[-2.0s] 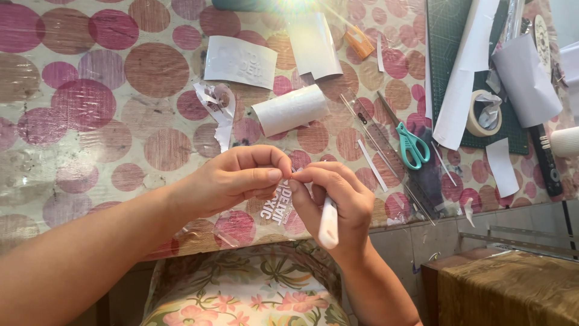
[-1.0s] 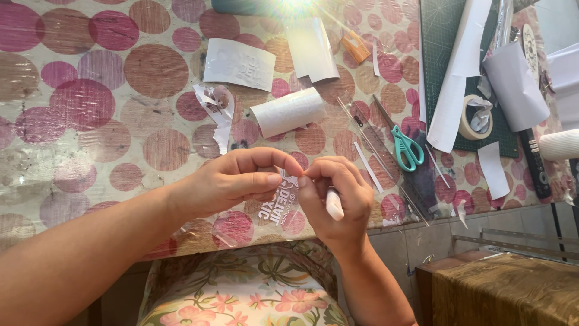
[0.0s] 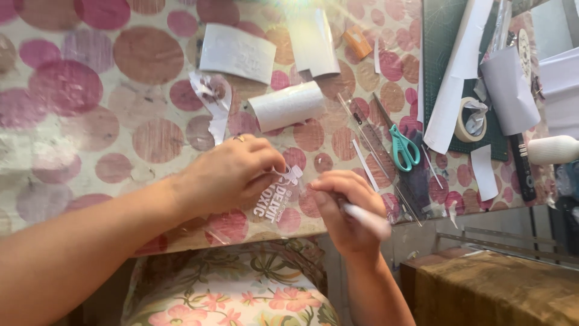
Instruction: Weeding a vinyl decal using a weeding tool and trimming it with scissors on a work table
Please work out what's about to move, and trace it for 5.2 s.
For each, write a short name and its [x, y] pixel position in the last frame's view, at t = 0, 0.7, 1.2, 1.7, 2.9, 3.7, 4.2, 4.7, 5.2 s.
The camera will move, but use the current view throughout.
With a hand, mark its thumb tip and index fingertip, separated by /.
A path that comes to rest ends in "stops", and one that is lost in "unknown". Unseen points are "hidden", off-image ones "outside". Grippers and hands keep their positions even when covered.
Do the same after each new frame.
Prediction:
white weeding tool: [360, 216] [308, 241] [307, 241] [305, 241] [298, 243] [305, 244] [308, 244] [306, 243] [301, 244]
clear Toxic Detail decal: [278, 194] [281, 199] [280, 204] [279, 210] [278, 215] stops
left hand: [277, 178]/[280, 170] [269, 196]/[266, 201] [272, 197]/[274, 202] [281, 198]/[276, 202] [285, 218]/[282, 205] [285, 204]/[282, 206] stops
right hand: [317, 190]/[317, 186] [302, 211]/[291, 204] [303, 214]/[288, 205] [300, 212]/[287, 204] [296, 212]/[283, 204] stops

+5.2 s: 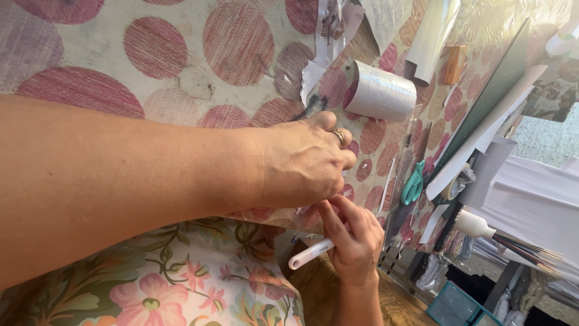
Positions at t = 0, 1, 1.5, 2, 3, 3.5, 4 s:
clear Toxic Detail decal: [308, 208] [307, 207] [306, 208] [307, 211] [326, 196] [337, 189] [334, 187]
left hand: [319, 198]/[309, 195] [319, 197]/[307, 191] [318, 200]/[311, 193] [316, 213]/[325, 188] [324, 207]/[290, 204] [324, 197]/[286, 196] [317, 202]/[295, 204]

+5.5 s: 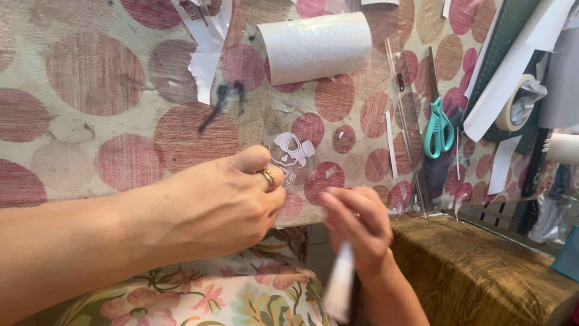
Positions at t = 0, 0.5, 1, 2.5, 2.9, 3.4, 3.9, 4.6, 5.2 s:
white weeding tool: [342, 267] [396, 209] [407, 217] [360, 247] [367, 233] [362, 233] [370, 229] [366, 232] [365, 234]
left hand: [262, 199]/[250, 190] [260, 180]/[249, 164] [261, 209]/[246, 205] [261, 211]/[246, 211] [268, 206]/[252, 207] [266, 208]/[249, 210] [264, 209]/[254, 202] [252, 217]/[288, 190] [272, 214]/[249, 196]
right hand: [327, 213]/[326, 198] [379, 193]/[361, 189] [393, 201]/[375, 195] [307, 215]/[321, 220] [318, 212]/[333, 212] [311, 211]/[326, 212] [319, 210]/[334, 211] [314, 209]/[329, 212] [315, 209]/[329, 213]

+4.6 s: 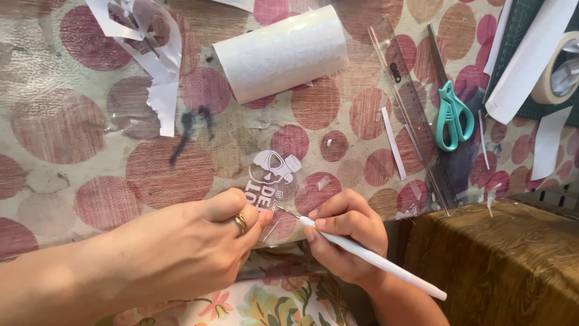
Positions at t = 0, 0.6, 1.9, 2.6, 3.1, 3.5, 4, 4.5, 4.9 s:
white weeding tool: [364, 253] [363, 254] [414, 248] outside hidden hidden hidden outside outside
clear Toxic Detail decal: [268, 190] [264, 191] [252, 201] [244, 214] [244, 214] [244, 214] [244, 214] [244, 214] [246, 237]
left hand: [240, 244]/[277, 212] [251, 246]/[229, 228] [230, 194]/[200, 199] [245, 182]/[208, 175] [250, 169]/[215, 161] [250, 178]/[213, 170] [246, 173]/[203, 171] [220, 161]/[215, 168] [228, 160]/[212, 167]
right hand: [307, 229]/[322, 232] [307, 229]/[322, 232] [376, 247]/[376, 248] outside/[366, 320] unknown

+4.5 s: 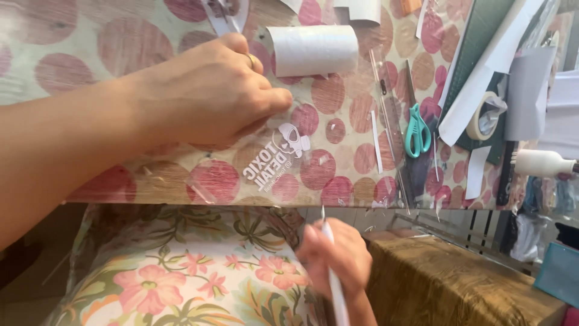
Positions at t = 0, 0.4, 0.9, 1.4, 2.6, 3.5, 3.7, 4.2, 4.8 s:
white weeding tool: [333, 272] [297, 264] [388, 260] [377, 253] [292, 249] [351, 219] [347, 225] [339, 231] [335, 230]
clear Toxic Detail decal: [275, 157] [278, 170] [332, 168] [326, 164] [277, 169] [275, 162] stops
left hand: [262, 110]/[257, 116] [273, 107]/[257, 112] [270, 153]/[295, 147] [289, 141]/[283, 142] [273, 158]/[269, 150] [241, 180]/[260, 152] [244, 173]/[273, 160] [240, 172]/[258, 166] [240, 174]/[261, 167]
right hand: [309, 280]/[310, 242] [281, 219]/[278, 220] [372, 200]/[401, 210] [364, 196]/[390, 202] [277, 209]/[284, 218] [309, 192]/[318, 193] [305, 195]/[315, 198] [299, 197]/[309, 198] [298, 198]/[308, 198]

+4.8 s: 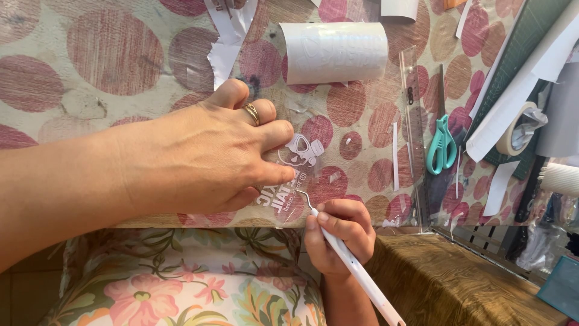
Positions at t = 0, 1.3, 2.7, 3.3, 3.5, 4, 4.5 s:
white weeding tool: [351, 263] [389, 162] [407, 172] [413, 180] stops
clear Toxic Detail decal: [287, 179] [288, 173] [294, 161] stops
curled white vinyl sheet: [334, 53] [334, 53] [339, 45] [340, 52] [342, 81] [336, 104] [339, 113]
left hand: [247, 188]/[272, 181] [256, 182]/[248, 166] [283, 75]/[286, 50] [280, 54]/[302, 16] [286, 58]/[306, 20] [293, 72]/[311, 45] [301, 96]/[319, 54]
right hand: [311, 218]/[322, 221] [366, 184]/[379, 174] [374, 190]/[391, 171] [402, 61]/[423, 27] [404, 93]/[424, 63] [384, 126]/[405, 96] [373, 145]/[397, 116]

